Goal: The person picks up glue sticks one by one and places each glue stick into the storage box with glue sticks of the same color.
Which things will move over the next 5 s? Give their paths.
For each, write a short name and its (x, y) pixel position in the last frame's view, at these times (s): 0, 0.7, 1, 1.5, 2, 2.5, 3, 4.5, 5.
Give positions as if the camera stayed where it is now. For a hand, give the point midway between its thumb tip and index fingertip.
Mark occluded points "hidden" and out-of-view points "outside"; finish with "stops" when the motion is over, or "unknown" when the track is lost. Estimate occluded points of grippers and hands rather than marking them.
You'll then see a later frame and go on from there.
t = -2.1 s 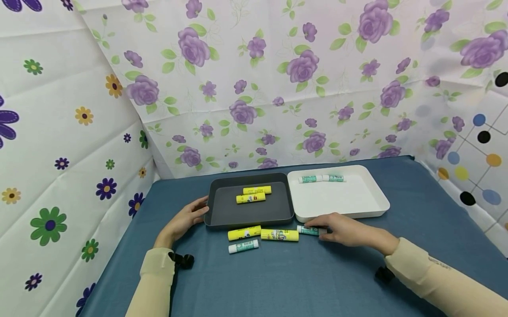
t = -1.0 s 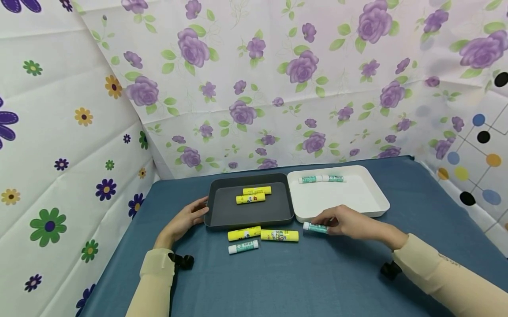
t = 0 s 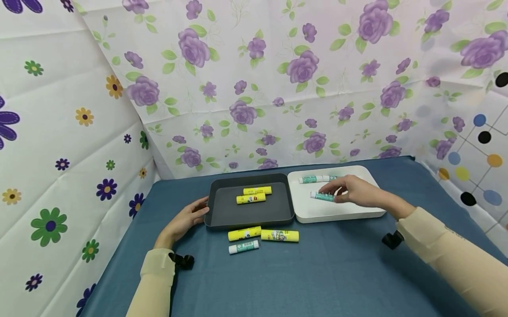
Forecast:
green and white glue stick: (323, 196) (321, 177) (317, 178) (314, 181) stops
right hand: (320, 195) (317, 175) (315, 176) (312, 179) (311, 182) (311, 182) (310, 181) (297, 179) (291, 195)

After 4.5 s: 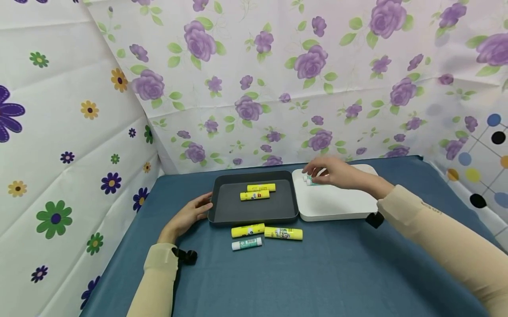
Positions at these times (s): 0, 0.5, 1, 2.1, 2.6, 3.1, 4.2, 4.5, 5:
large yellow glue stick: (283, 233) (283, 233) (283, 233) (283, 233) (283, 233) (283, 233) (283, 216) (280, 207) (274, 197)
right hand: (302, 177) (296, 194) (290, 213) (283, 232) (281, 232) (281, 232) (282, 216) (280, 207) (274, 197)

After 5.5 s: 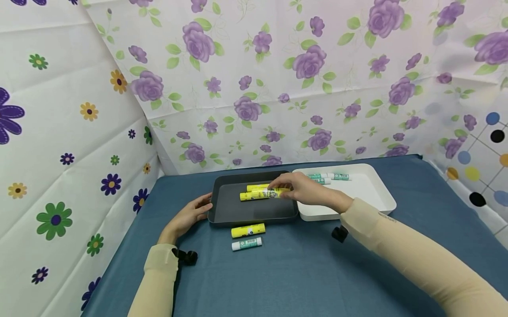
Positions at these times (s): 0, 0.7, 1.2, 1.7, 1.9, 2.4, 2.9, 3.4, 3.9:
large yellow glue stick: (270, 193) (264, 190) (258, 191) (255, 196) (257, 199) stops
right hand: (270, 192) (264, 189) (256, 190) (255, 192) (257, 195) (257, 198) (258, 199) (259, 196) (257, 189)

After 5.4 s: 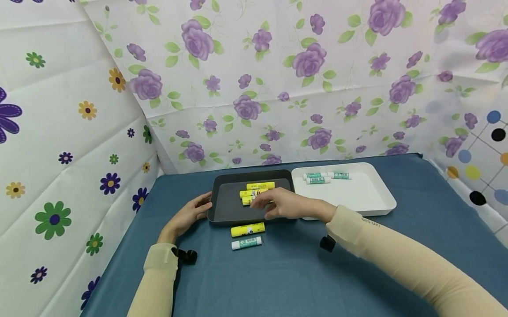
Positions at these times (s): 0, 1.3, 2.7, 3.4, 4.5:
green and white glue stick: (246, 242) (246, 243) (246, 248) (249, 241) (271, 200)
right hand: (255, 211) (247, 238) (245, 244) (250, 236) (273, 199)

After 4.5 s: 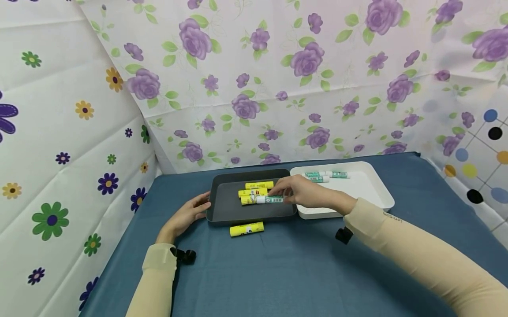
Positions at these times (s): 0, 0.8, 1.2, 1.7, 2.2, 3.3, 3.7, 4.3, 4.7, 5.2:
green and white glue stick: (270, 200) (305, 174) (314, 167) (326, 166) (328, 174) (330, 182) stops
right hand: (272, 198) (304, 174) (314, 166) (325, 165) (327, 172) (329, 181) (329, 178) (309, 167) (297, 172) (288, 180)

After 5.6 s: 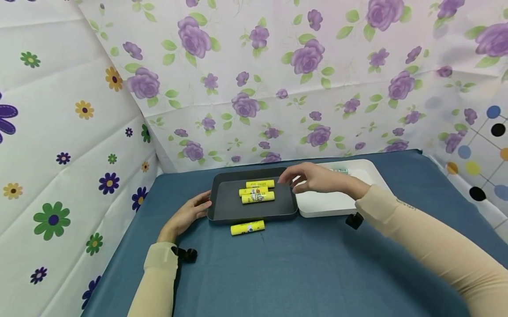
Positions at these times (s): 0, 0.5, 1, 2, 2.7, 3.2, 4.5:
yellow glue stick: (248, 227) (248, 227) (248, 227) (247, 228) (248, 232) (248, 233) (251, 203)
right hand: (282, 187) (273, 198) (261, 215) (253, 232) (248, 231) (247, 233) (254, 200)

